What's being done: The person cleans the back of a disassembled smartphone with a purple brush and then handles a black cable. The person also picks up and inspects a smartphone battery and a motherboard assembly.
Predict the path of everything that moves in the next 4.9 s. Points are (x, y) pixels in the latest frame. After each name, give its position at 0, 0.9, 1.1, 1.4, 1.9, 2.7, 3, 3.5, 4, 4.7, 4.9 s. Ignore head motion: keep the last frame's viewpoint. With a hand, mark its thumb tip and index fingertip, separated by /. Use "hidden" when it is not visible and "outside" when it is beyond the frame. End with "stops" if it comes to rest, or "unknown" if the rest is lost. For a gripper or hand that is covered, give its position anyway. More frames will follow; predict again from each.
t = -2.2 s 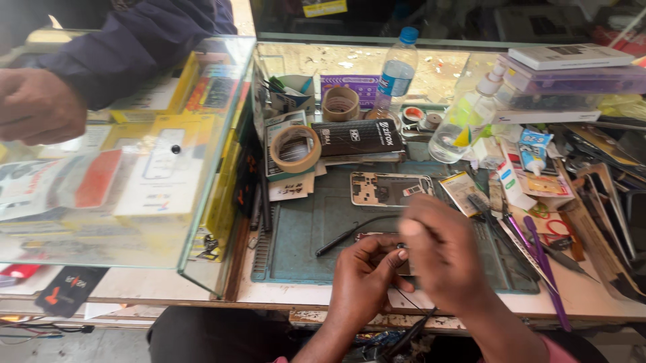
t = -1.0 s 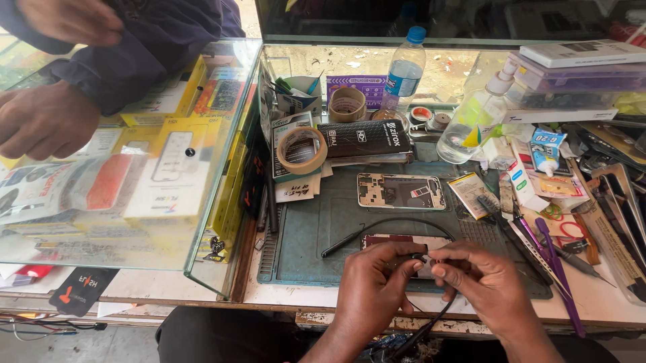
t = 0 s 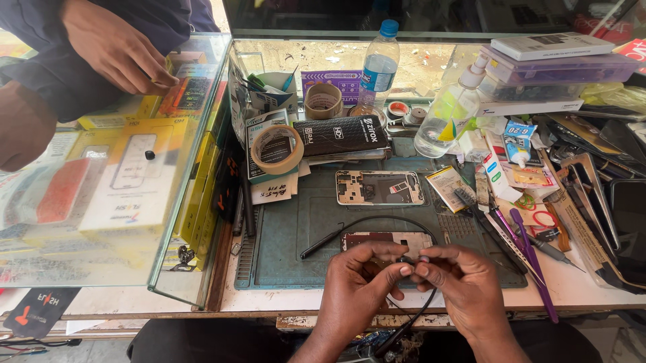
black neckband earphone cable: (394, 218) (388, 215) (386, 216) (383, 217) (382, 216) (380, 218) (378, 217) (380, 219) (378, 218) (385, 219) (387, 219)
left hand: (405, 267)/(404, 257) (409, 268)/(407, 264) (409, 268)/(403, 269) (406, 267)/(397, 271) (406, 267)/(392, 272) (412, 277)/(400, 274) (413, 281)/(406, 281) (408, 275)/(404, 270) (409, 275)/(408, 267) (403, 267)/(402, 261) (405, 270)/(404, 264)
right hand: (426, 268)/(422, 254) (432, 264)/(418, 262) (429, 264)/(416, 262) (426, 263)/(414, 262) (419, 266)/(416, 260) (432, 271)/(426, 259) (429, 277)/(427, 265) (431, 278)/(427, 258) (439, 269)/(431, 259) (430, 271)/(420, 256) (425, 270)/(421, 255)

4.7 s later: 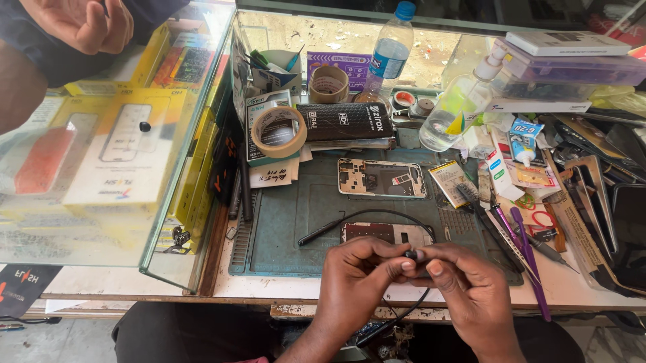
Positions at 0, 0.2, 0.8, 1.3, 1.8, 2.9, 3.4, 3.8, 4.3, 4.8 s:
black neckband earphone cable: (395, 212) (397, 212) (399, 213) (409, 212) (431, 197) hidden (169, 94) (169, 94) hidden hidden
small metal scraper blade: hidden hidden hidden hidden hidden (489, 235) (481, 237) (462, 231) (443, 225) (443, 214)
left hand: (408, 262)/(407, 256) (410, 265)/(409, 259) (404, 257)/(403, 246) (353, 243)/(347, 239) (350, 241)/(345, 235) unknown
right hand: (435, 267)/(424, 252) (430, 266)/(426, 250) (443, 263)/(433, 246) (429, 305)/(425, 290) (422, 275)/(427, 262) (497, 249)/(501, 237) (487, 249)/(489, 236) (441, 233)/(448, 228) (447, 232)/(453, 229) (451, 216)/(448, 208)

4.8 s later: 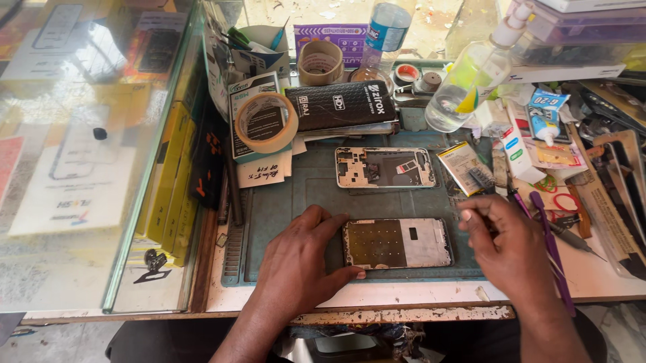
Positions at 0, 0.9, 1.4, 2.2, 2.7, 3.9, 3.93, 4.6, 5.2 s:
black and silver phone chassis: (398, 244) (399, 245) (395, 244) (391, 242) (386, 243) (386, 243) (385, 244) (381, 244) (372, 246)
right hand: (466, 214)/(463, 204) (435, 227)/(437, 220) (424, 225)/(429, 219) (398, 224)/(401, 219) (382, 226)/(385, 221) (387, 224)/(391, 219) (383, 225)/(386, 220) (378, 225)/(380, 218) (373, 227)/(379, 225)

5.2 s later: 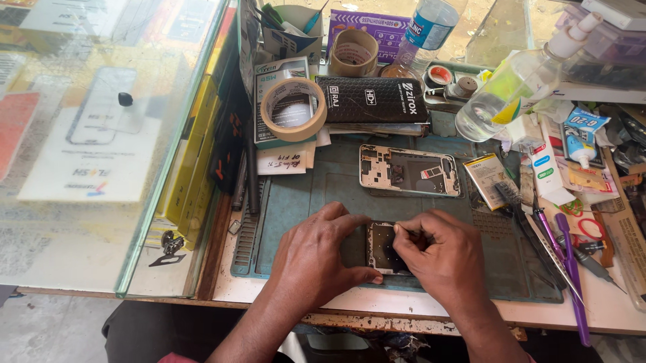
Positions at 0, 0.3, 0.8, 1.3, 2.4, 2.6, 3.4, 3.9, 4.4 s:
black and silver phone chassis: (396, 250) (391, 249) (392, 251) (417, 250) (402, 250) (417, 249) (430, 246) stops
left hand: (376, 285)/(365, 219) (375, 285)/(364, 221) (376, 285)/(365, 219) (375, 286)/(365, 219) (377, 283)/(366, 218) (375, 283)/(365, 220) (386, 277)/(370, 210) stops
right hand: (396, 231)/(403, 229) (389, 230)/(396, 227) (389, 228)/(393, 225) (429, 236)/(434, 233) (399, 229)/(406, 227) (425, 231)/(432, 230) (480, 234)/(486, 232) (461, 229)/(464, 227) (457, 225)/(461, 222)

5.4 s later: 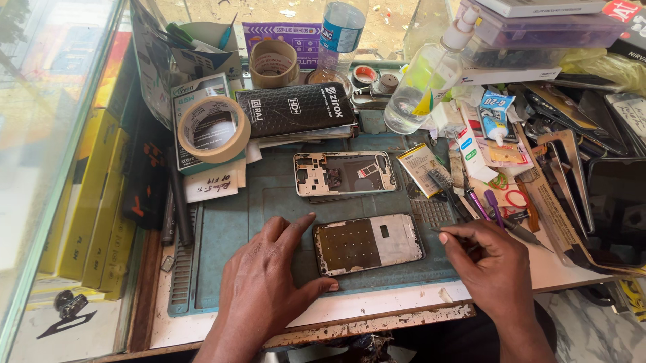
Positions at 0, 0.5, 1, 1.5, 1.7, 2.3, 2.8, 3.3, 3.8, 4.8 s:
black and silver phone chassis: (367, 244) (364, 245) (367, 244) (367, 244) (364, 244) (361, 244) (359, 246) (368, 243) (371, 249) (459, 307)
small metal scraper blade: (435, 231) (431, 255) (423, 267) (390, 272) (385, 270) (350, 275) (350, 273) (327, 274) (369, 264) (451, 245)
left hand: (333, 290)/(309, 216) (323, 287)/(314, 217) (315, 284)/(317, 221) (314, 284)/(317, 221) (314, 280)/(314, 223) (316, 283)/(315, 222) (314, 282)/(312, 225) (316, 282)/(315, 223) (315, 283)/(318, 216) (342, 316)/(364, 282)
right hand: (444, 240)/(444, 230) (440, 262)/(436, 250) (434, 273)/(433, 263) (416, 284)/(397, 267) (404, 279)/(390, 266) (371, 284)/(352, 272) (367, 279)/(352, 271) (357, 285)/(339, 274) (428, 248)/(436, 214) (504, 260)/(497, 263)

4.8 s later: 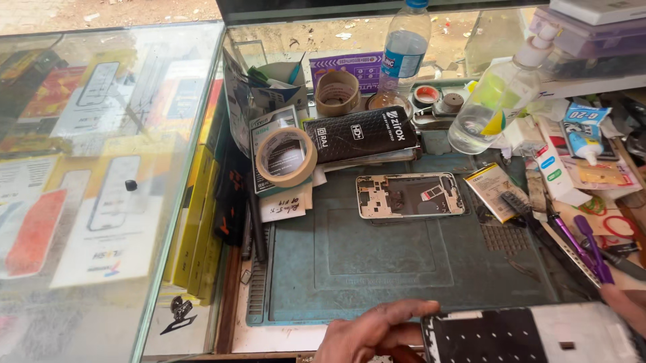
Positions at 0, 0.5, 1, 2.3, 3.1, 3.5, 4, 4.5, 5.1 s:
black and silver phone chassis: (530, 337) (525, 341) (480, 349) (413, 285) (406, 307) stops
black Zirox screen box: (358, 134) (358, 134) (358, 134) (358, 134) (346, 142) (378, 142) (375, 244) (392, 230) (326, 186)
left hand: (398, 338)/(419, 305) outside/(409, 306) (331, 334)/(355, 282) (369, 313)/(355, 246) (372, 308)/(338, 222) (376, 299)/(343, 220) (402, 278)/(371, 199) (431, 269)/(386, 161) (310, 205)/(294, 101)
right hand: (588, 285)/(580, 287) (583, 296)/(579, 291) outside/(598, 336) (452, 315)/(450, 241) (378, 176)/(353, 112) (403, 188)/(399, 122) (414, 312)/(401, 217) (450, 261)/(422, 241) (480, 270)/(455, 242)

